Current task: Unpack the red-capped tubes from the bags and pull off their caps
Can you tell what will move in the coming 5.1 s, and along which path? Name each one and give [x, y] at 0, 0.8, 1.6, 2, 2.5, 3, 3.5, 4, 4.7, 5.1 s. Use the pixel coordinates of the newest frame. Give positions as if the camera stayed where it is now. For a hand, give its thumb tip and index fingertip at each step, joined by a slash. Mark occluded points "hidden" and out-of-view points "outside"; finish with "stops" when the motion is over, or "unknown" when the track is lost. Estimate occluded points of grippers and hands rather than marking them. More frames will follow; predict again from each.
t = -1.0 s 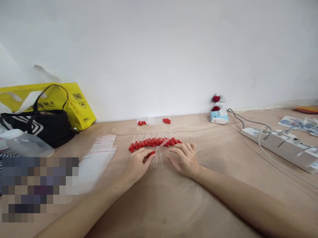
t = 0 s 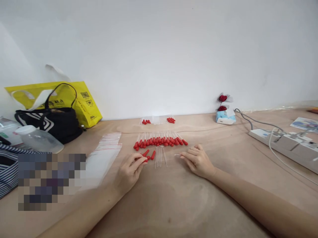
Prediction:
red rubber cap: [145, 163] [133, 160] [133, 160] [133, 160] [133, 160] [133, 160] [133, 160] [133, 160] [133, 160] hidden
clear glass tube: [178, 155] [164, 157] [165, 158] [165, 158] hidden hidden hidden hidden hidden hidden
red rubber cap: [136, 145] [136, 145] [136, 145] [153, 160] [163, 166] [162, 168] [129, 147] [129, 159] [117, 161] [117, 161]
clear glass tube: [139, 138] [139, 138] [139, 138] [163, 157] [169, 165] [167, 169] [170, 153] [165, 157] stops
red rubber cap: [137, 149] [137, 149] [137, 149] [137, 149] [137, 149] [137, 149] [137, 149] [137, 149] [136, 148] [151, 159]
clear glass tube: hidden hidden hidden hidden hidden hidden hidden [139, 139] [138, 139] [160, 154]
left hand: [142, 161]/[145, 159] [133, 154]/[130, 159] [133, 143]/[131, 147] [149, 162]/[150, 162] [163, 168]/[166, 163] [160, 167]/[162, 169] [130, 150]/[132, 147] [130, 152]/[126, 156] [135, 144]/[132, 151] [149, 157]/[147, 159]
right hand: [184, 157]/[179, 156] [168, 157]/[164, 156] [175, 156]/[171, 155] [173, 162]/[171, 147] [170, 165]/[168, 164] [171, 168]/[170, 168] [177, 159]/[169, 155] [167, 157]/[165, 157] [178, 156]/[176, 156] [175, 159]/[171, 149]

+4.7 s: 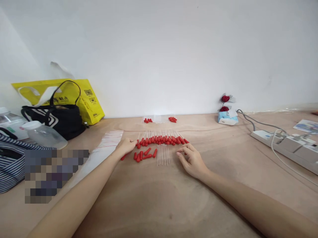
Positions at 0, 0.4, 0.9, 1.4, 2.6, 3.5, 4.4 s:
red rubber cap: [138, 145] [153, 155] [165, 162] [165, 165] [147, 162] hidden hidden
clear glass tube: [140, 136] [162, 151] [170, 161] [170, 165] [169, 156] [170, 154] hidden
red rubber cap: hidden hidden hidden hidden [187, 142] [192, 148] [193, 149]
left hand: [137, 141]/[134, 148] [151, 154]/[149, 156] [165, 164]/[167, 159] [161, 164]/[163, 165] [122, 154]/[118, 157] [163, 157]/[161, 154] [174, 163]/[176, 159]
right hand: [180, 154]/[178, 154] [176, 157]/[173, 147] [171, 162]/[168, 161] [173, 163]/[172, 163] [169, 158]/[168, 157] [194, 148]/[192, 149] [187, 136]/[189, 142]

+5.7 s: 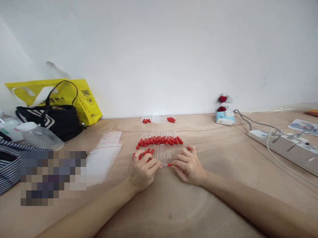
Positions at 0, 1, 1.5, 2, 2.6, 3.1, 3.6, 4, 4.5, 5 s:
red rubber cap: [170, 165] [191, 147] [188, 143] hidden hidden [189, 144] stops
clear glass tube: [164, 165] [170, 160] [172, 160] [171, 157] [171, 157] hidden hidden hidden hidden hidden
red rubber cap: [181, 141] [181, 141] [181, 141] [181, 141] [180, 140] [169, 161] [169, 165] [177, 158] [191, 137] [191, 142]
clear glass tube: hidden hidden hidden [177, 135] [176, 134] [161, 163] [163, 165] [159, 161] [154, 143] [155, 155]
left hand: [161, 164]/[160, 165] [172, 151]/[173, 152] [173, 149]/[173, 145] [152, 158]/[150, 162] [154, 160]/[155, 158] [161, 163]/[160, 164] [161, 165]/[161, 166] [156, 162]/[157, 164] [156, 143]/[157, 142] [157, 149]/[157, 146]
right hand: [174, 166]/[172, 167] [191, 149]/[191, 149] [185, 146]/[189, 145] [185, 140]/[188, 139] [181, 141]/[180, 142] [170, 164]/[167, 160] [172, 166]/[168, 166] [177, 160]/[173, 160] [191, 138]/[191, 140] [190, 139]/[188, 143]

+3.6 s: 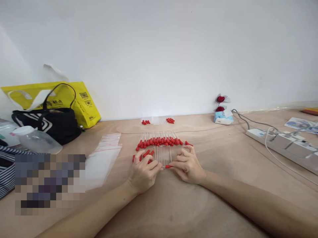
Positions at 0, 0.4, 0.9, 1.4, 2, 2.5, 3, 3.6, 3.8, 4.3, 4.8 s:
red rubber cap: [169, 167] [177, 159] [191, 137] [191, 143] hidden hidden [190, 143] stops
clear glass tube: [163, 167] [159, 163] [154, 145] [155, 157] [154, 158] [154, 158] hidden hidden hidden hidden hidden
red rubber cap: hidden hidden hidden [177, 141] [177, 141] [176, 140] [170, 163] [168, 168] [168, 169] [170, 170] [191, 135]
clear glass tube: hidden hidden hidden hidden hidden [172, 135] [162, 164] [162, 168] [163, 169] [165, 170] [157, 153]
left hand: [161, 166]/[161, 168] [156, 164]/[157, 166] [156, 145]/[157, 143] [156, 151]/[157, 148] [151, 154]/[150, 156] [149, 159]/[149, 162] [157, 164]/[161, 161] [158, 167]/[159, 169] [157, 168]/[159, 169] [159, 169]/[160, 170] [152, 154]/[156, 156]
right hand: [173, 167]/[169, 168] [177, 161]/[174, 161] [190, 139]/[191, 141] [190, 140]/[188, 144] [183, 139]/[183, 140] [175, 137]/[176, 141] [175, 162]/[172, 163] [169, 170]/[168, 168] [169, 171]/[169, 170] [173, 171]/[170, 171] [190, 137]/[188, 137]

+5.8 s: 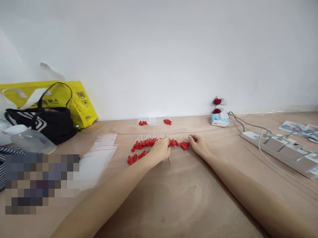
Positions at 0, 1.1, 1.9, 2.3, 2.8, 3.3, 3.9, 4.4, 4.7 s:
red rubber cap: [177, 143] [176, 141] [165, 165] [164, 168] [167, 171] [191, 135] [188, 139] [188, 139] [186, 142]
clear glass tube: [172, 137] [171, 136] [159, 166] [159, 169] [160, 171] [149, 148] [145, 145] [150, 152] [150, 154]
left hand: [168, 149]/[168, 147] [174, 183]/[180, 160] [155, 166]/[156, 167] [155, 167]/[154, 170] [152, 167]/[152, 170] [149, 153]/[147, 159] [144, 150]/[144, 156] [150, 151]/[152, 149] [151, 151]/[151, 150]
right hand: [190, 137]/[188, 139] [177, 142]/[176, 142] [166, 170]/[164, 163] [168, 169]/[167, 170] [173, 170]/[174, 174] [189, 137]/[189, 138] [187, 140]/[188, 140] [186, 139]/[187, 141] [185, 140]/[186, 142]

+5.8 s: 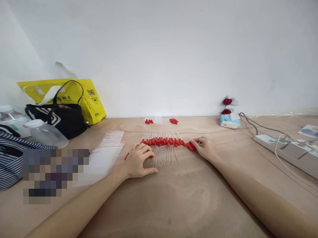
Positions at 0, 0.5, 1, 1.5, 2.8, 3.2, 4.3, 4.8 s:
red rubber cap: hidden [161, 141] [165, 139] [154, 142] [162, 164] [158, 162] [122, 154] [128, 157]
clear glass tube: hidden hidden [165, 133] [161, 137] [168, 164] [169, 162] [176, 156] [174, 157]
red rubber cap: [127, 156] [121, 156] [121, 156] [121, 156] [121, 156] [121, 156] [128, 152] [133, 154]
left hand: [157, 168]/[153, 159] [161, 150]/[159, 146] [168, 142]/[169, 143] [158, 142]/[160, 142] [159, 164]/[162, 165] [153, 162]/[157, 165] [120, 156]/[123, 154] [131, 151]/[128, 155]
right hand: [193, 141]/[192, 142] [193, 141]/[192, 142] [194, 139]/[192, 141] [195, 139]/[193, 140] [173, 164]/[171, 164] [178, 162]/[176, 163] [180, 158]/[177, 155] [177, 155]/[174, 157]

